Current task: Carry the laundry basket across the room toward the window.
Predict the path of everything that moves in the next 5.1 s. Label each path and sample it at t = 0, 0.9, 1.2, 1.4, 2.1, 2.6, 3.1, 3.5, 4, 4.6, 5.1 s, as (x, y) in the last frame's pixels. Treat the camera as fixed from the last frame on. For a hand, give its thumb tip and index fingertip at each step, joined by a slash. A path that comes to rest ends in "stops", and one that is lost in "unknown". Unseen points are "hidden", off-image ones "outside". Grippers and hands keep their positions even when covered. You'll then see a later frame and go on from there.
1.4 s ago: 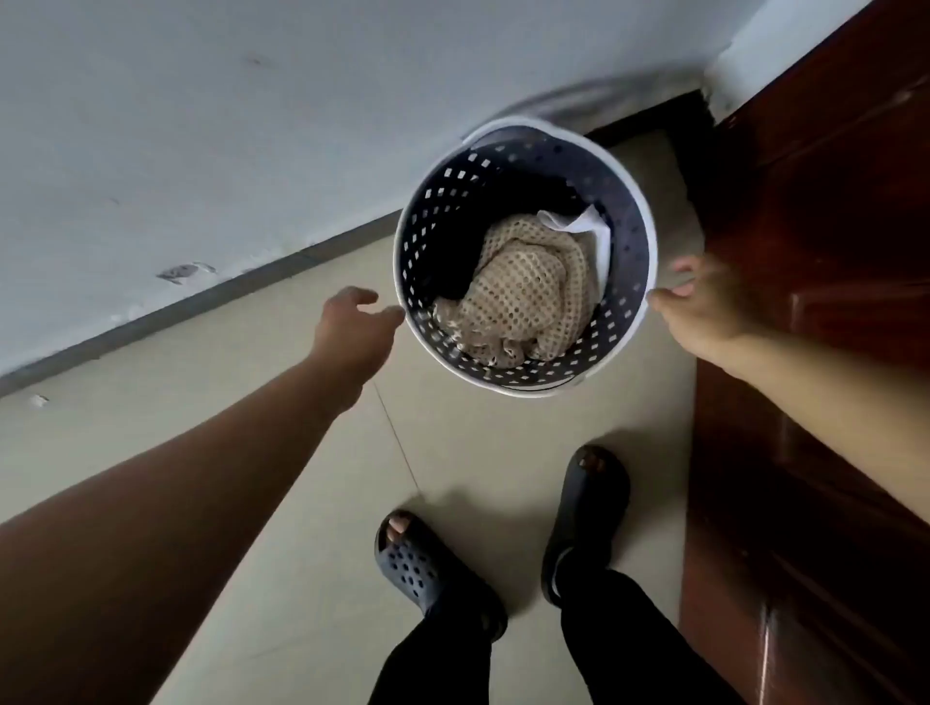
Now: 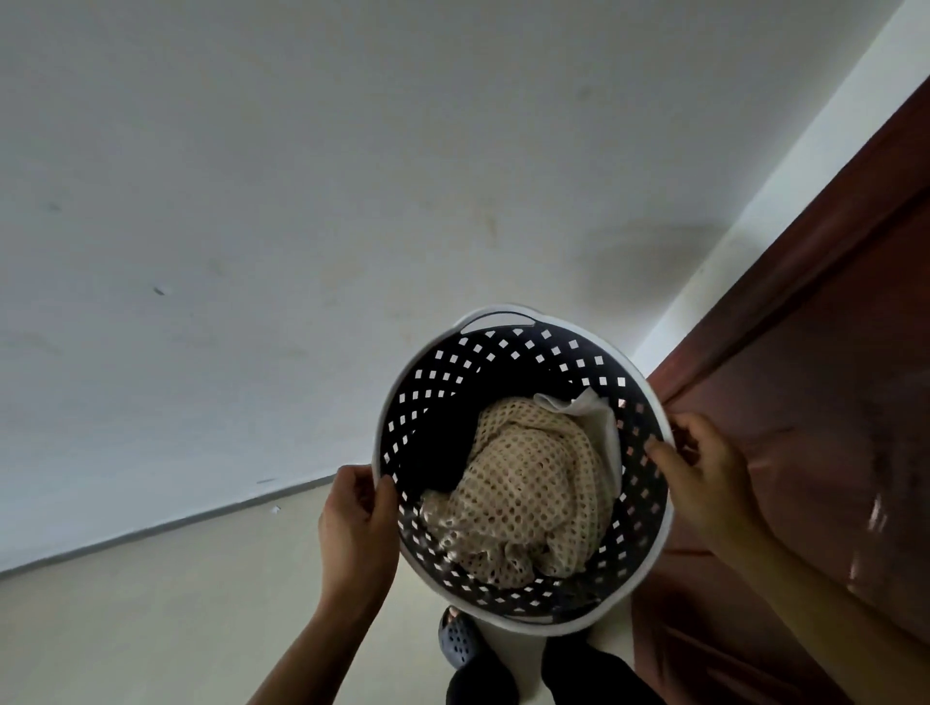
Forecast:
dark perforated laundry basket with white rim and clothes: (523, 470) (208, 601) outside outside outside outside outside outside outside hidden hidden
left hand: (387, 471)/(392, 483) outside outside outside outside unknown
right hand: (647, 440)/(645, 436) (331, 444)/(323, 441) (52, 558)/(29, 565) outside outside outside outside outside outside unknown

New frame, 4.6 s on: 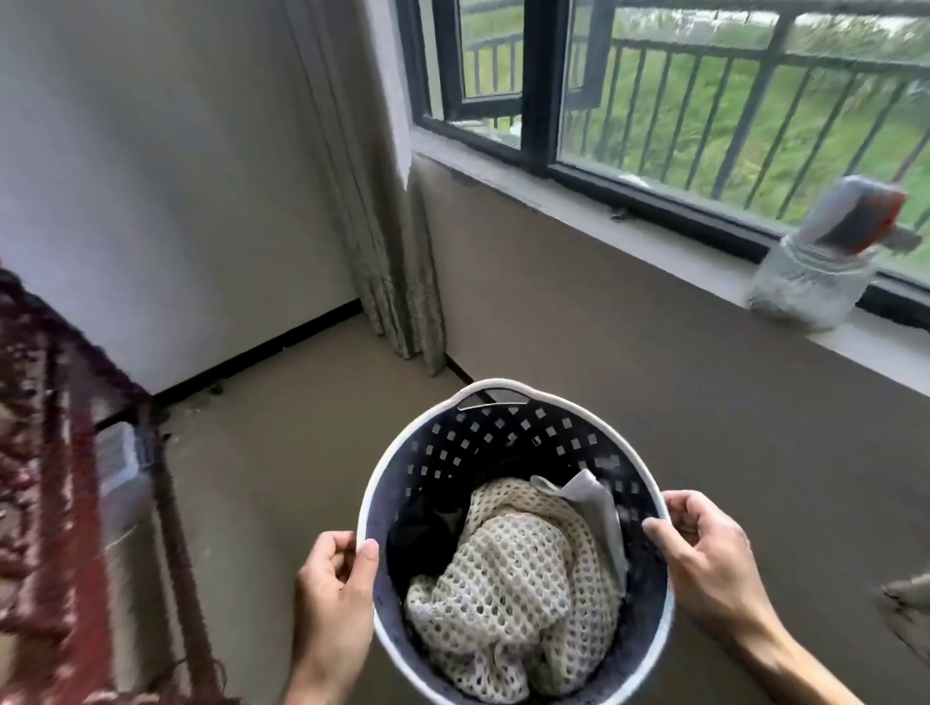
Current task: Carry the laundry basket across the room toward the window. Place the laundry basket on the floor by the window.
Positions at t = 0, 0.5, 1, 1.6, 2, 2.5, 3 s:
dark perforated laundry basket with white rim and clothes: (516, 552) (418, 343) (360, 261) (284, 220) (267, 211) (275, 245) (309, 311)
left hand: (370, 541)/(375, 549) (320, 337)/(321, 349) (285, 269)/(283, 282) (222, 232)/(221, 233) (212, 217)/(214, 219) (237, 253)/(234, 254) (281, 325)/(278, 325)
right hand: (643, 526)/(642, 522) (500, 328)/(500, 324) (414, 243)/(416, 242) (328, 206)/(331, 205) (308, 199)/(313, 203) (308, 235)/(311, 238) (335, 302)/(341, 303)

